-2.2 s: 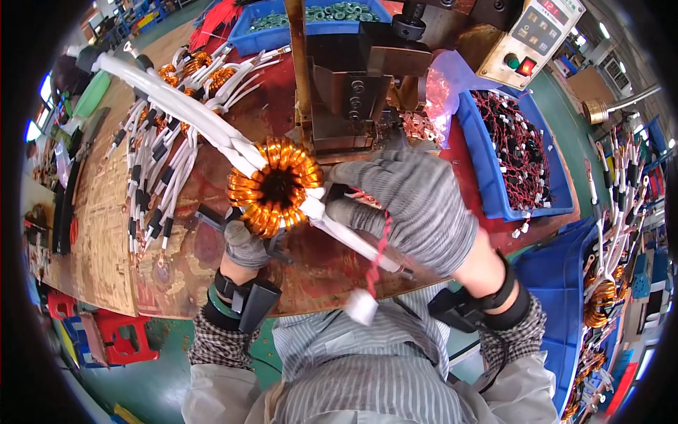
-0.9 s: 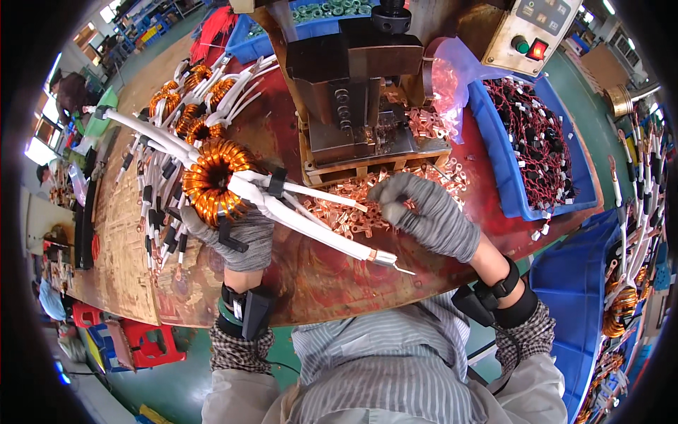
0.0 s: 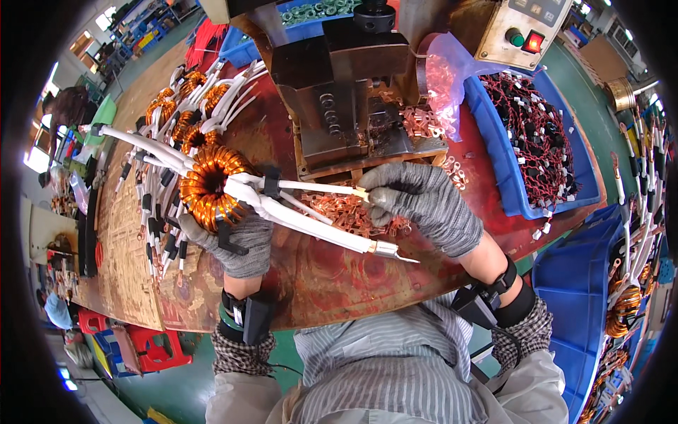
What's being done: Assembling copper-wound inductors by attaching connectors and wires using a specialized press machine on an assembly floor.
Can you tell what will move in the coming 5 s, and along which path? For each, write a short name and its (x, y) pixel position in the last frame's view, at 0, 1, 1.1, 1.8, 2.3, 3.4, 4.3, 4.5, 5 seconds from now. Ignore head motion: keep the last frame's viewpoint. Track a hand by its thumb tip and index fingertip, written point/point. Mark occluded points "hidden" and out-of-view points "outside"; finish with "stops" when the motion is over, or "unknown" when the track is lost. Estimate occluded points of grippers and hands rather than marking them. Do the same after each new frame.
copper-wound toroidal inductor with white leads: (216, 187) (223, 174) (222, 175) (222, 176) (192, 213) (172, 228) (190, 219) stops
black ring component with twisted red wire and white plug: (271, 182) (271, 156) (269, 157) (269, 158) (241, 217) (213, 242) (237, 229) (237, 228) (233, 226)
copper ring terminal: (363, 194) (359, 132) (358, 131) (351, 133) (351, 248) (330, 285) (353, 264) stops
copper ring terminal: hidden hidden hidden hidden hidden hidden (363, 190) (366, 188) (342, 185)
left hand: (177, 221)/(215, 167) (201, 219)/(225, 160) (199, 221)/(223, 160) (202, 222)/(219, 159) (153, 187)/(198, 164) (170, 223)/(178, 182) (241, 225)/(228, 213) (244, 220)/(229, 208) (234, 217)/(232, 209)
right hand: (379, 195)/(366, 184) (370, 128)/(369, 121) (371, 128)/(370, 121) (397, 110)/(397, 103) (384, 169)/(374, 171) (365, 225)/(364, 217) (379, 192)/(374, 182) (377, 192)/(379, 184) (361, 176)/(346, 176)

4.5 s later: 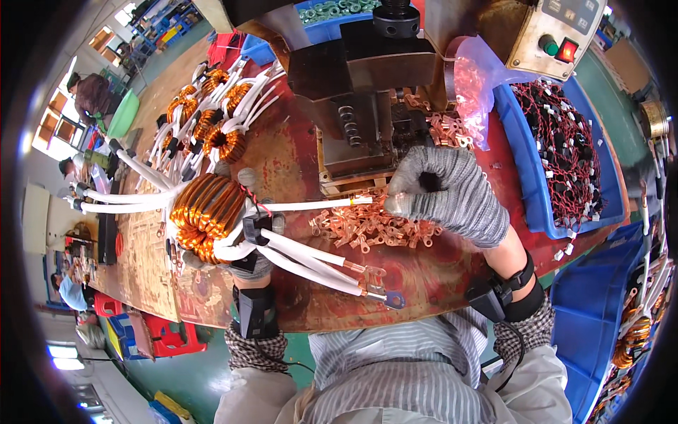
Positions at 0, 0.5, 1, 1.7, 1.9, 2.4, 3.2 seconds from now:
copper-wound toroidal inductor with white leads: (210, 217) (208, 216) (225, 199) (236, 183) (231, 186) (231, 184) (237, 177)
black ring component with twisted red wire and white plug: (255, 229) (251, 226) (274, 197) (279, 177) (269, 177) (270, 176) (278, 169)
copper ring terminal: (370, 270) (367, 266) (387, 218) (375, 183) (361, 182) (359, 183) (374, 175)
copper ring terminal: (386, 198) (361, 194) (383, 172) (384, 140) (382, 137) (383, 136) hidden
left hand: (263, 221)/(249, 208) (253, 218)/(252, 209) (192, 245)/(245, 178) (198, 228)/(242, 160) (193, 223)/(241, 163) (193, 224)/(235, 159) (207, 213)/(247, 155)
right hand: (397, 204)/(399, 194) (381, 186)/(366, 185) (401, 169)/(390, 160) (398, 135)/(396, 126) (394, 131)/(392, 123) (398, 132)/(398, 129) (473, 105)/(466, 99)

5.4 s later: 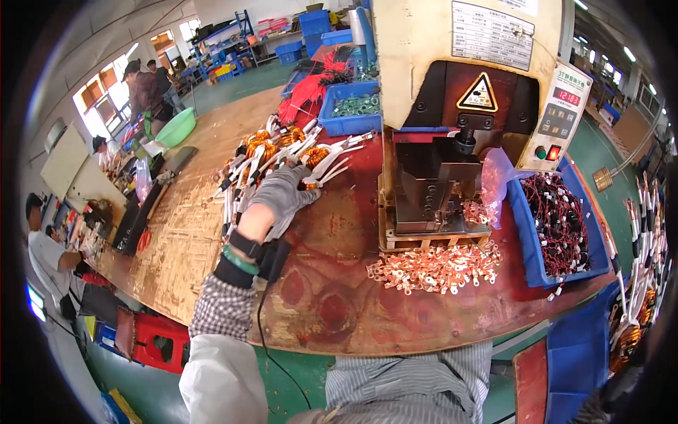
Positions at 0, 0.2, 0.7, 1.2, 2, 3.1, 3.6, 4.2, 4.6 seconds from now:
copper-wound toroidal inductor with white leads: (305, 182) (305, 182) (300, 189) (260, 256) (372, 295) (324, 232) (330, 236) (337, 236) (340, 235)
left hand: (320, 201)/(311, 177) (304, 209)/(294, 185) (308, 201)/(294, 183) (289, 292)/(248, 230) (347, 339)/(329, 287) (292, 272)/(331, 231) (279, 259)/(337, 227) (304, 261)/(346, 224) (306, 262)/(343, 223)
right hand: (659, 215)/(649, 194) (463, 235)/(459, 228) (389, 277)/(390, 268) (354, 333)/(332, 322) (414, 349)/(385, 320) (533, 206)/(536, 205) (537, 236)/(540, 234) (483, 277)/(469, 275) (483, 277)/(469, 274)

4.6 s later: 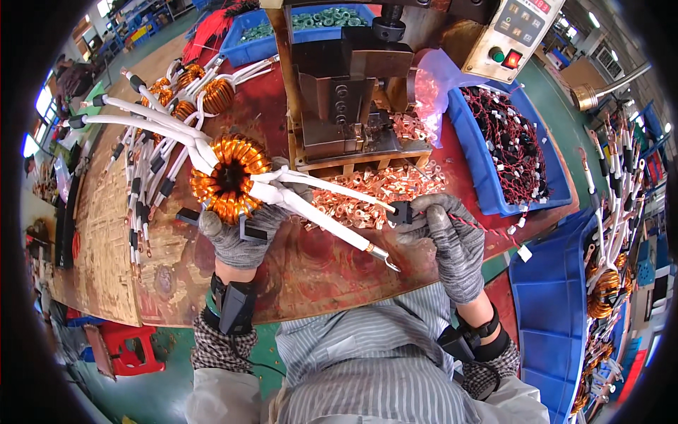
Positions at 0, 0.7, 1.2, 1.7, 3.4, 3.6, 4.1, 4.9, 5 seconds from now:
copper-wound toroidal inductor with white leads: (231, 176) (233, 182) (272, 196) (244, 230) (219, 169) (203, 182) (209, 167) stops
black ring component with twisted red wire and white plug: (400, 212) (389, 209) (326, 208) (305, 275) (277, 170) (263, 178) (261, 153) stops
copper ring terminal: hidden hidden hidden hidden (368, 175) (364, 157) (357, 130) (357, 127) (344, 134)
left hand: (200, 220)/(247, 159) (197, 228)/(255, 163) (216, 229)/(264, 172) (272, 230)/(283, 212) (171, 213)/(225, 148) (164, 221)/(200, 149) (170, 203)/(204, 141) (178, 209)/(199, 145) (183, 205)/(202, 144)
right hand: (436, 210)/(416, 205) (388, 233)/(399, 199) (343, 213)/(347, 186) (302, 197)/(306, 204) (380, 177)/(367, 172) (382, 152)/(367, 147) (371, 123)/(363, 119) (370, 121)/(368, 116) (382, 115)/(382, 110)

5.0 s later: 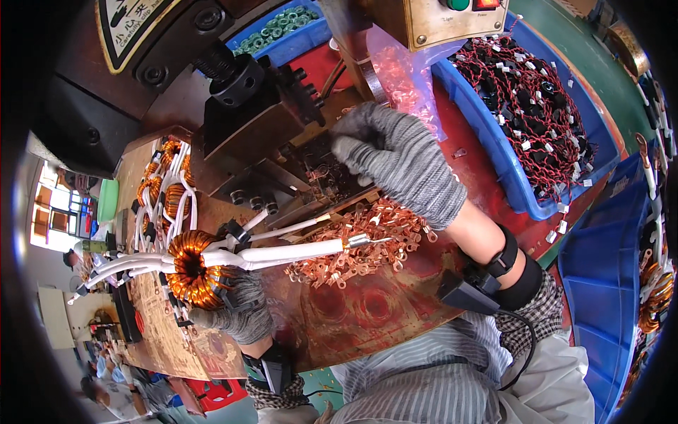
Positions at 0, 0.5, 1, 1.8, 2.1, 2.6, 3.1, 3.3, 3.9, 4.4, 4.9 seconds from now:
copper-wound toroidal inductor with white leads: (198, 269) (199, 271) (201, 291) (188, 301) (203, 290) (206, 290) (200, 292) (199, 291) (201, 283) (205, 266) (205, 268)
black ring component with twisted red wire and white plug: (236, 235) (235, 237) (247, 278) (230, 304) (251, 284) (256, 286) (245, 290) (243, 288) (238, 263) (237, 244) (235, 247)
copper ring terminal: (319, 174) (322, 173) (372, 262) (353, 320) (373, 286) (381, 288) (374, 296) (372, 295) (349, 237) (332, 213) (329, 218)
copper ring terminal: hidden hidden hidden hidden (373, 236) (360, 238) (341, 241) (335, 246) (321, 199) (313, 176) (312, 176)
left hand: (188, 321)/(186, 247) (188, 328)/(184, 249) (220, 315)/(208, 255) (213, 317)/(211, 261) (218, 315)/(217, 260) (226, 312)/(228, 261) (222, 314)/(226, 264) (223, 314)/(229, 265) (192, 309)/(206, 253) (199, 297)/(206, 235) (193, 327)/(196, 240)
right hand: (340, 148)/(342, 138) (374, 117)/(369, 114) (322, 286)/(334, 295) (376, 262)/(372, 249) (379, 226)/(375, 223) (377, 230)/(371, 231) (357, 239)/(348, 228) (350, 246)/(339, 229) (339, 192)/(332, 179) (326, 171)/(323, 159) (327, 172)/(323, 163)

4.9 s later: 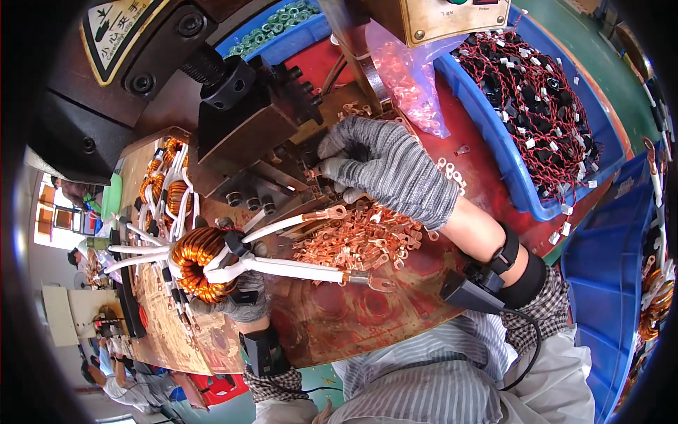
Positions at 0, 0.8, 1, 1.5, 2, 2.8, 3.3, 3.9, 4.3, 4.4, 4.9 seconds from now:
copper-wound toroidal inductor with white leads: (207, 264) (224, 262) (234, 267) (247, 349) hidden hidden hidden hidden hidden hidden hidden
black ring component with twisted red wire and white plug: (236, 243) (265, 234) (274, 241) hidden hidden hidden hidden hidden hidden hidden hidden
copper ring terminal: (331, 213) (361, 204) (363, 223) hidden hidden hidden hidden hidden hidden hidden hidden
copper ring terminal: (312, 173) (326, 187) (329, 191) hidden hidden hidden hidden hidden hidden hidden hidden
left hand: (194, 323)/(198, 236) (205, 309)/(227, 226) (217, 312)/(235, 232) (317, 382)/(289, 312) unknown
right hand: (327, 169)/(324, 159) (413, 98)/(411, 90) (428, 149)/(430, 131) (292, 394)/(245, 399) unknown

